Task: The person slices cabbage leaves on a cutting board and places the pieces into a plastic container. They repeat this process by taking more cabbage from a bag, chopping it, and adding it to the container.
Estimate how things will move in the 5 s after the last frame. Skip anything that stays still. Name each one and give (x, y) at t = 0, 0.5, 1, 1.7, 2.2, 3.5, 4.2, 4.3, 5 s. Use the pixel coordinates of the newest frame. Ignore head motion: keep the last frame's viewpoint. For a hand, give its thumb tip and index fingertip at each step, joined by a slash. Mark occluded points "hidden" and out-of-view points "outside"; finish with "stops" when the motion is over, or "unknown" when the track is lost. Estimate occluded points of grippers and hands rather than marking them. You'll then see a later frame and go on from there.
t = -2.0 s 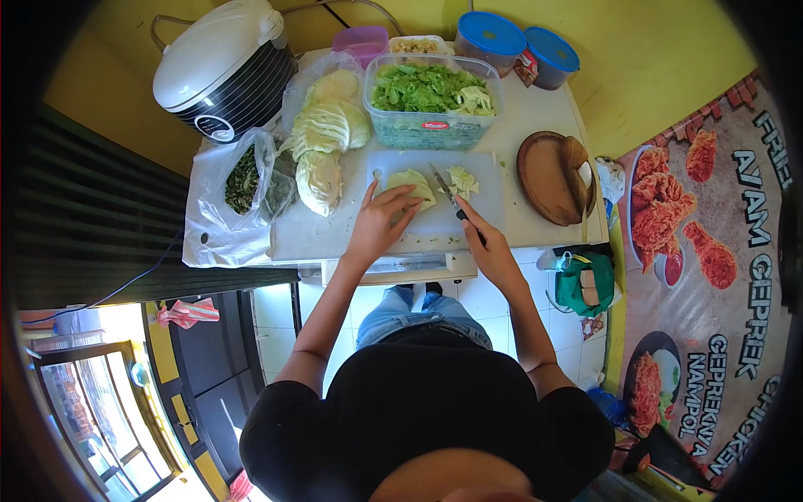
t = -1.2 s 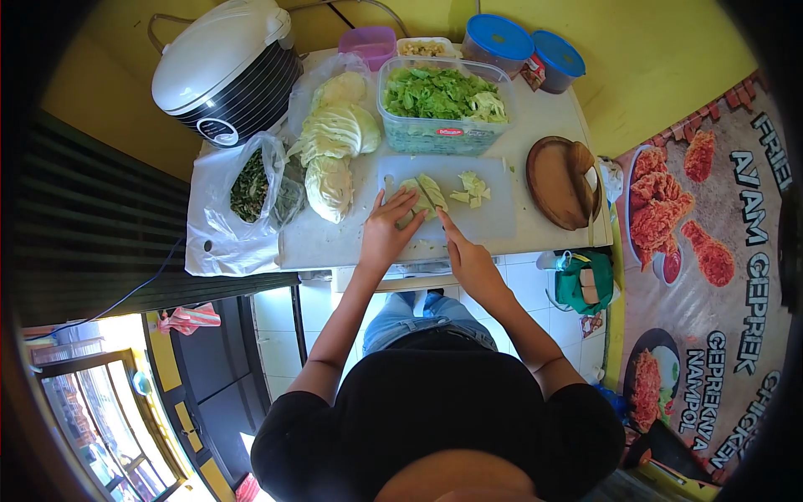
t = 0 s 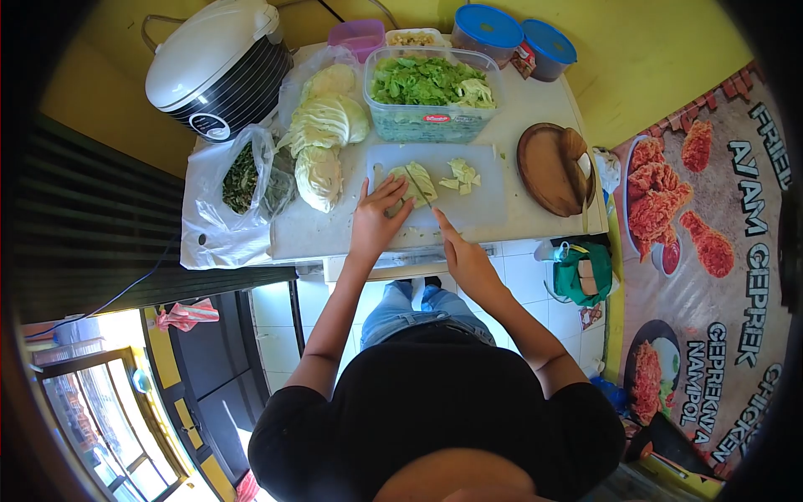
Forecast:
black-handled kitchen knife: (429, 205) (437, 218) (470, 225) (457, 204) (449, 199) (445, 202) (436, 198) (433, 195) (453, 204)
small cabbage leaf section: (412, 184) (411, 185) (405, 194) (408, 189) (401, 185) (398, 187) (395, 187) (397, 188) (403, 188)
left hand: (411, 203)/(406, 186) (411, 203)/(406, 186) (411, 199)/(411, 182) (426, 205)/(428, 183) (418, 210)/(417, 187) (418, 209)/(416, 187) (418, 210)/(416, 189) (418, 210)/(415, 189) (424, 205)/(423, 187)
right hand: (443, 241)/(438, 204) (452, 261)/(448, 225) (483, 257)/(478, 225) (466, 228)/(462, 196) (458, 231)/(454, 196) (454, 227)/(448, 197) (447, 230)/(440, 194) (446, 229)/(440, 192) (460, 232)/(454, 201)

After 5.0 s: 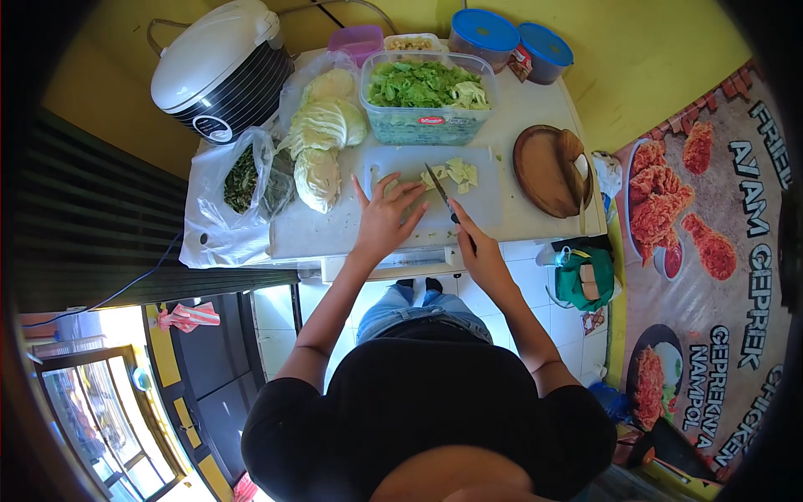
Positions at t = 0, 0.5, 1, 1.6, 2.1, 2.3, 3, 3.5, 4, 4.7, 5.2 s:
black-handled kitchen knife: (448, 205) (439, 201) (420, 200) (415, 196) (419, 204) (419, 205) (458, 229) (455, 218) (444, 209) (448, 205) (448, 202)
left hand: (420, 206)/(419, 188) (399, 216)/(401, 199) (403, 208)/(401, 192) stops
right hand: (455, 233)/(449, 202) (449, 225)/(444, 195) (428, 223)/(423, 191) (422, 225)/(417, 190) (429, 239)/(425, 202) (432, 243)/(427, 206) (474, 263)/(469, 230) (466, 245)/(461, 213) (454, 241)/(450, 207) (460, 229)/(451, 198) (461, 224)/(451, 194)

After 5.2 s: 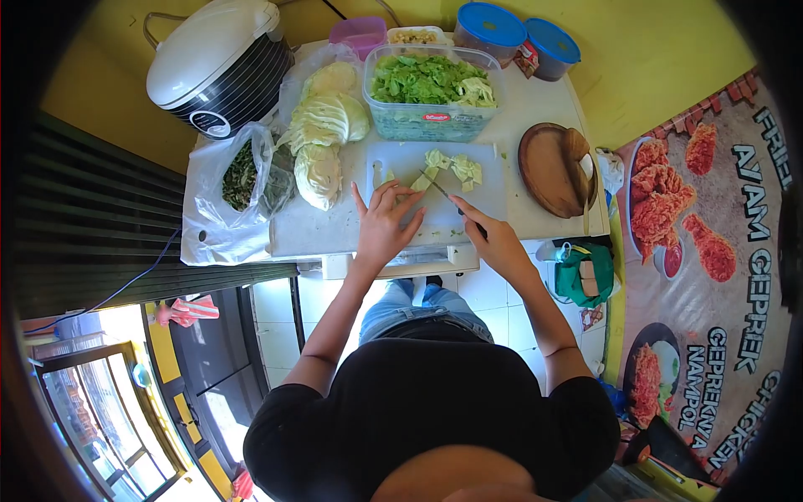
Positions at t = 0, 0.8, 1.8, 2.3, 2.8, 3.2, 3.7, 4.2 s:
black-handled kitchen knife: (452, 201) (452, 199) (443, 208) (435, 205) (451, 199) (446, 203) (431, 201) (425, 204)
small cabbage leaf section: (412, 186) (412, 185) (408, 187) (407, 188) (398, 189) (392, 195) (407, 186) (410, 184)
left hand: (420, 212)/(420, 194) (419, 212)/(420, 195) (413, 206)/(412, 198) (412, 207)/(413, 199) (414, 205)/(415, 196) (383, 195)/(384, 183) (410, 214)/(408, 197) (404, 217)/(404, 202)
right hand: (466, 223)/(455, 193) (468, 221)/(454, 192) (459, 228)/(447, 201) (453, 233)/(441, 202) (463, 224)/(455, 198) (459, 225)/(451, 197) (444, 226)/(435, 200) (437, 231)/(428, 198)

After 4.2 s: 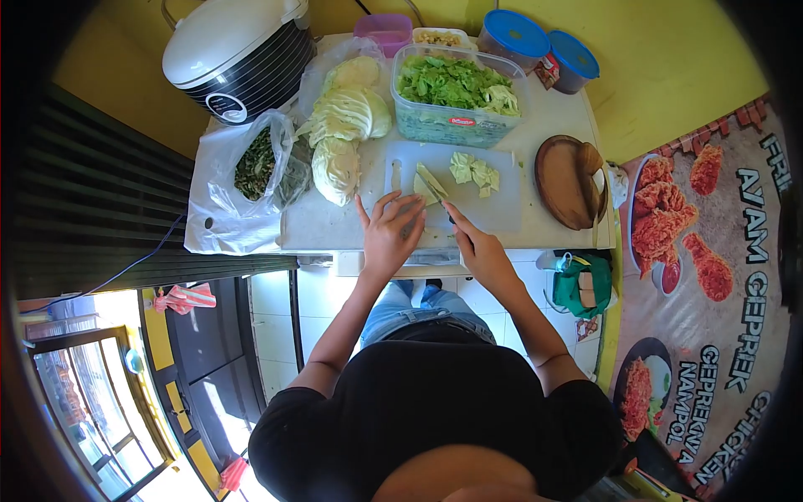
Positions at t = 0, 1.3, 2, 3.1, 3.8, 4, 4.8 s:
black-handled kitchen knife: (444, 207) (483, 222) (467, 216) (452, 212) (482, 205) (491, 203) (452, 217)
small cabbage leaf section: (429, 186) (448, 189) (435, 193) (437, 195) (443, 192) (438, 191) (422, 196)
left hand: (421, 218)/(422, 204) (439, 194)/(447, 185) (439, 203)/(438, 186) (425, 219)/(427, 203) (438, 213)/(439, 200) (446, 198)/(449, 187) (417, 218)/(418, 201)
right hand: (454, 235)/(447, 201) (494, 252)/(490, 221) (476, 243)/(470, 214) (463, 243)/(458, 210) (488, 232)/(487, 201) (496, 228)/(495, 199) (463, 237)/(457, 207)

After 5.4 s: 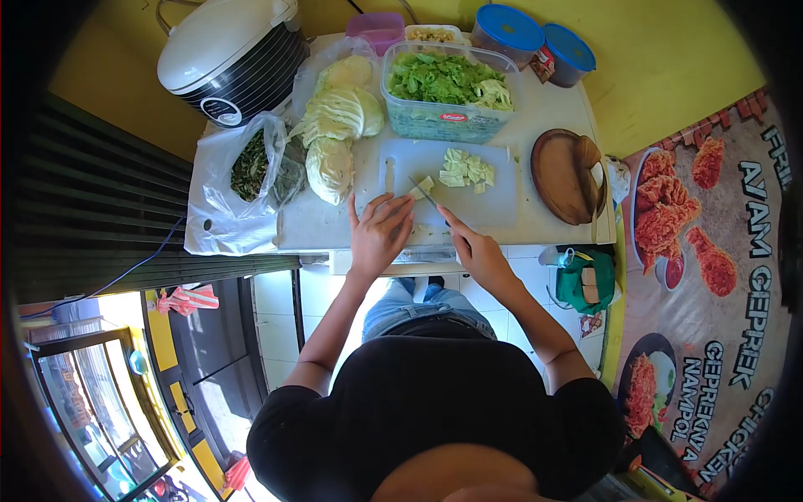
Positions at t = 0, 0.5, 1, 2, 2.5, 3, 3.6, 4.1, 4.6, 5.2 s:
black-handled kitchen knife: (438, 208) (454, 210) (524, 195) (518, 186) (501, 184) (498, 179) (496, 179) (491, 179) (476, 186) (498, 189)
bunch of chopped cabbage pieces: (467, 169) (467, 169) (467, 169) (477, 185) (507, 64) (489, 92) stops
large pale cabbage leaf: (346, 112) (346, 112) (346, 112) (346, 112) (346, 112) (346, 112) (346, 112) (346, 112) (344, 99) (431, 175)
left hand: (409, 217)/(412, 201) (414, 214)/(416, 196) (453, 202)/(446, 148) (492, 197)/(481, 183) (526, 81)/(510, 65) (501, 75)/(499, 69) (488, 107)/(489, 102) (329, 98)/(328, 85) (353, 126)/(347, 85) (437, 196)/(423, 157)
right hand: (454, 239)/(445, 207) (466, 236)/(458, 207) (528, 224)/(528, 196) (526, 212)/(524, 186) (510, 210)/(506, 184) (506, 204)/(502, 179) (505, 205)/(501, 179) (500, 203)/(498, 176) (485, 211)/(482, 182) (504, 216)/(503, 188)

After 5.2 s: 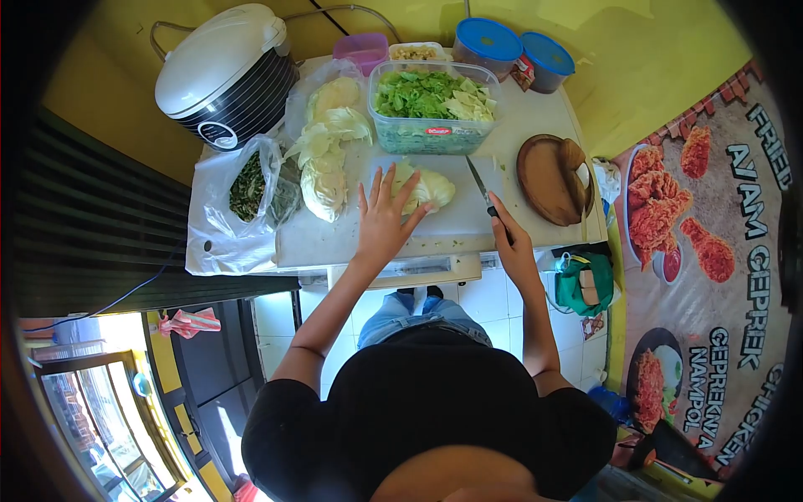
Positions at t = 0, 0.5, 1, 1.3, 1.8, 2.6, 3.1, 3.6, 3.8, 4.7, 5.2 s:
black-handled kitchen knife: (486, 197) (459, 190) (455, 188) (464, 209) (464, 221) (465, 222) (465, 221) (465, 222) (463, 223) (481, 233) (485, 225)
left hand: (427, 208)/(411, 171) (427, 211)/(419, 176) (436, 206)/(423, 181) (439, 211)/(425, 182) (445, 221)/(426, 182) stops
right hand: (493, 222)/(490, 196) (455, 213)/(458, 204) (450, 208)/(469, 213) (474, 224)/(469, 208) (477, 240)/(468, 216) (478, 242)/(468, 219) (475, 234)/(464, 213) (477, 241)/(466, 218) (475, 243)/(466, 217) (497, 249)/(483, 228) (500, 233)/(481, 217)

